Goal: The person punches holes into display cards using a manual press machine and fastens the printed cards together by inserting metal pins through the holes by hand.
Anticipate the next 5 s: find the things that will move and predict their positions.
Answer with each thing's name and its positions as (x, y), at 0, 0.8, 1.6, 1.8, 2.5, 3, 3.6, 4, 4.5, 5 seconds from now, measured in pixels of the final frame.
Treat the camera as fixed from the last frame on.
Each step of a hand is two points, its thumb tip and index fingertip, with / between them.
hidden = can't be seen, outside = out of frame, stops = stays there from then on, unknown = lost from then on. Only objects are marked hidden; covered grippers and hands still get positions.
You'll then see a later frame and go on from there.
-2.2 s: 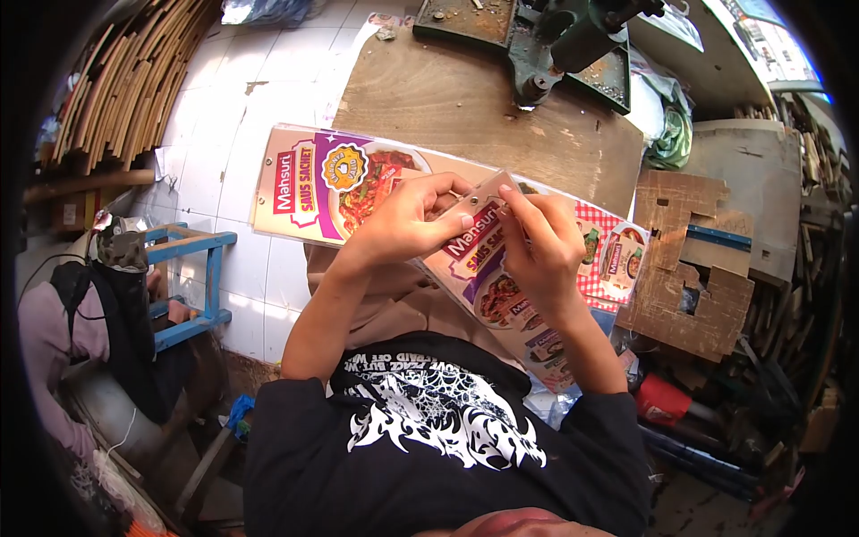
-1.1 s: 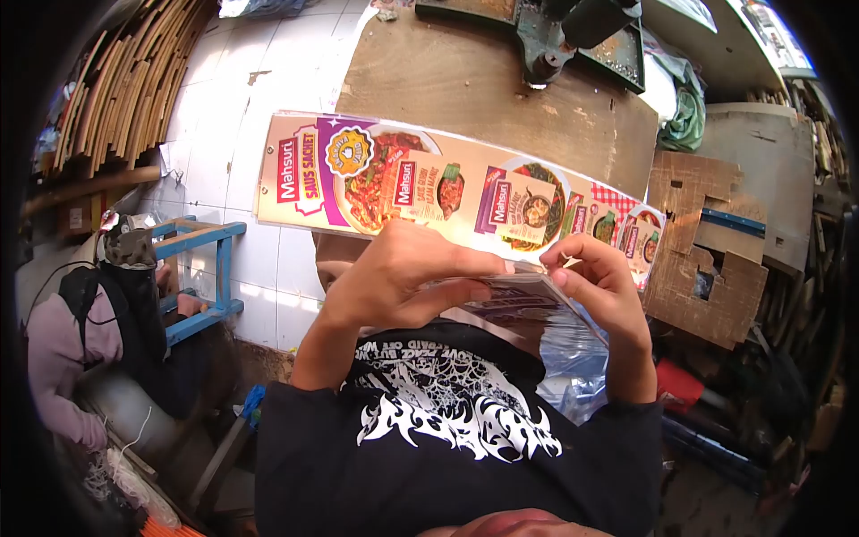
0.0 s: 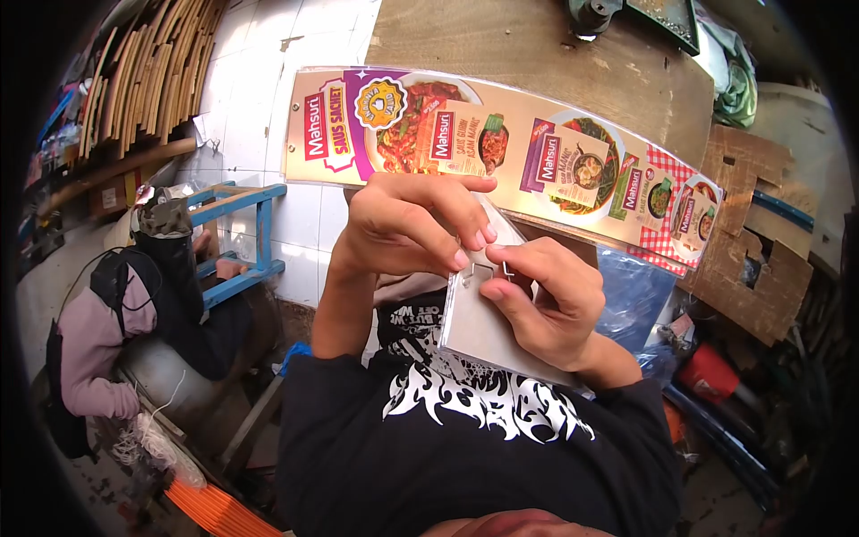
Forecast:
small bent metal pin: (491, 268) (497, 294) (501, 282) (508, 287) (489, 263) (484, 264) (480, 265) (487, 256) (472, 260) (501, 241)
left hand: (456, 275)/(454, 267) (464, 276)/(461, 274) (468, 281)/(465, 275) (464, 288)/(465, 281) (426, 279)/(441, 274) (412, 280)/(404, 271) (405, 287)/(408, 272) (412, 271)/(417, 255) (327, 82)/(335, 61) (386, 241)/(426, 244)
right hand: (481, 286)/(488, 248) (488, 303)/(486, 276) (494, 295)/(498, 265) (499, 295)/(499, 271) (488, 276)/(482, 250) (484, 272)/(475, 249) (482, 273)/(472, 252) (489, 264)/(480, 242) (477, 266)/(467, 247) (494, 259)/(493, 225)

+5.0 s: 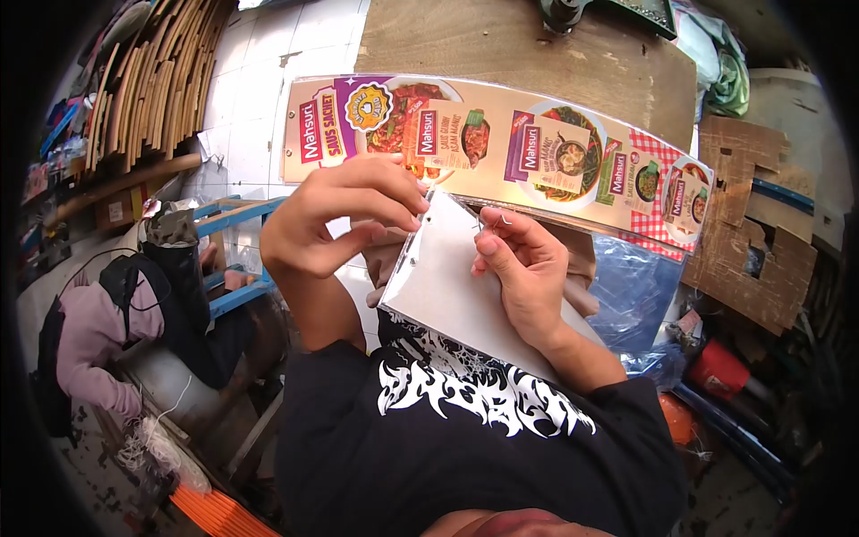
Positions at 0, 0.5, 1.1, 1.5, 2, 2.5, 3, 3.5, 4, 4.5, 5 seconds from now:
printed Mahsuri display card: (491, 320) (491, 323) (497, 330) (512, 330) (516, 320) (524, 311) (522, 312) (517, 312) (515, 314) (531, 315) (554, 311)
small bent metal pin: (485, 226) (482, 226) (479, 255) (501, 260) (507, 247) (525, 233) (519, 232) (505, 239) (502, 241) (586, 205) hidden
left hand: (373, 226)/(408, 225) (407, 273)/(418, 261) (442, 278)/(441, 254) (467, 269)/(469, 244) (471, 255)/(472, 248) (475, 247)/(481, 243) (469, 257)/(485, 239) (470, 242)/(475, 226) (471, 244)/(473, 229) (477, 276)/(477, 271) (482, 257)/(486, 249)
right hand: (478, 242)/(477, 211) (478, 246)/(475, 213) (477, 273)/(478, 241) (498, 276)/(501, 244) (503, 266)/(503, 232) (519, 251)/(521, 217) (511, 252)/(523, 213) (498, 255)/(513, 222) (499, 253)/(509, 224) (574, 224)/(589, 194) (673, 206)/(670, 182)

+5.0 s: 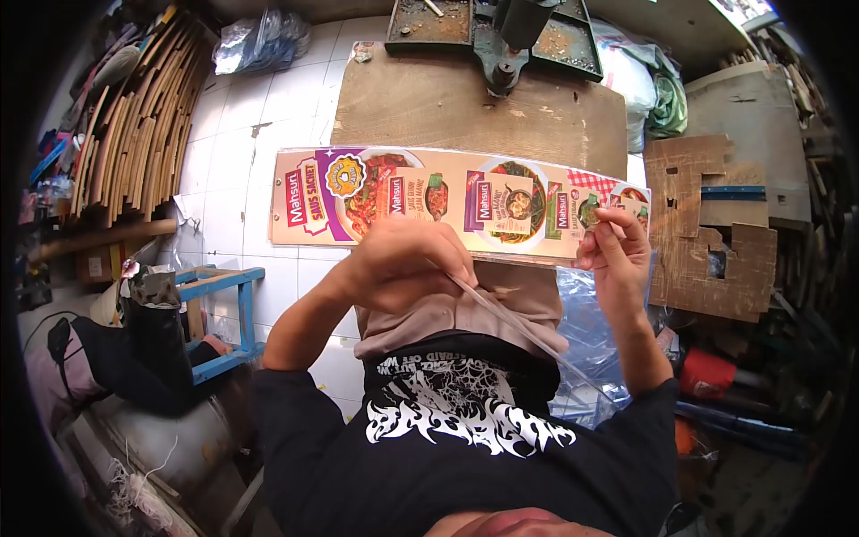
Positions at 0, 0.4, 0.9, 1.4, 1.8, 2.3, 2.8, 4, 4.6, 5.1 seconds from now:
printed Mahsuri display card: (517, 326) (480, 252) (511, 137) (494, 108) (489, 91) (488, 104) stops
printed Mahsuri display card: (458, 199) (458, 199) (458, 199) (458, 199) (458, 199) (458, 199) (458, 196) (496, 192) (527, 191) (553, 246)
left hand: (451, 287)/(453, 278) (271, 120)/(277, 114) (274, 74)/(282, 72) (304, 73)/(305, 71) (312, 76)/(310, 69) (295, 93)/(292, 82) (276, 187)/(268, 185) (280, 197)/(271, 183) (269, 188)/(271, 166) (482, 129)/(487, 122)
right hand: (607, 223)/(601, 205) (632, 204)/(615, 207) (728, 167)/(687, 150) (671, 144)/(662, 126) (665, 124)/(659, 109) (686, 156)/(687, 146) (643, 224)/(651, 214) (666, 225)/(675, 219) (705, 244)/(713, 237) (671, 197)/(686, 184)

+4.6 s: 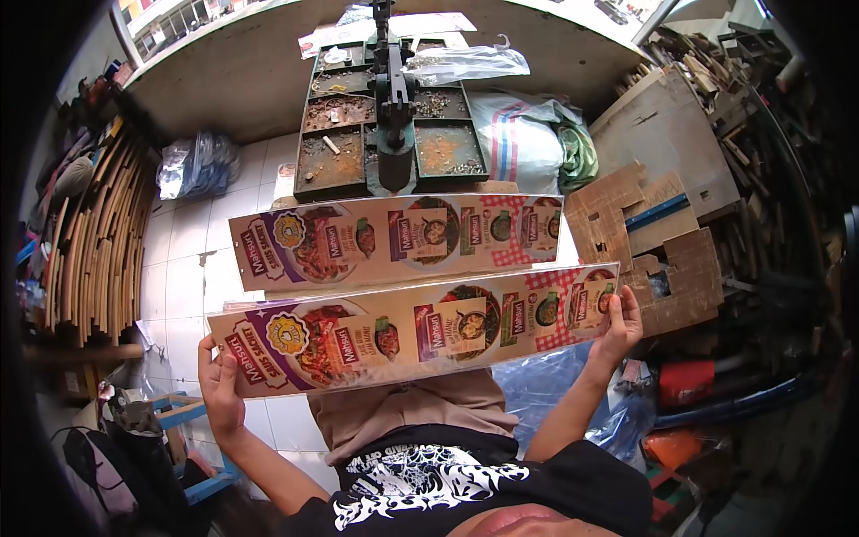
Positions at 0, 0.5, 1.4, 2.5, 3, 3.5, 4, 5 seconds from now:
printed Mahsuri display card: (412, 333) (459, 370) (456, 354) stops
left hand: (224, 352)/(221, 329) (372, 284)/(380, 269) (389, 263)/(405, 261) stops
right hand: (617, 296)/(624, 285) (557, 282)/(570, 264) (412, 263)/(419, 247) (411, 259)/(413, 243) (410, 260)/(413, 250) (405, 263)/(407, 258) (410, 257)/(412, 244) (409, 260)/(412, 249)

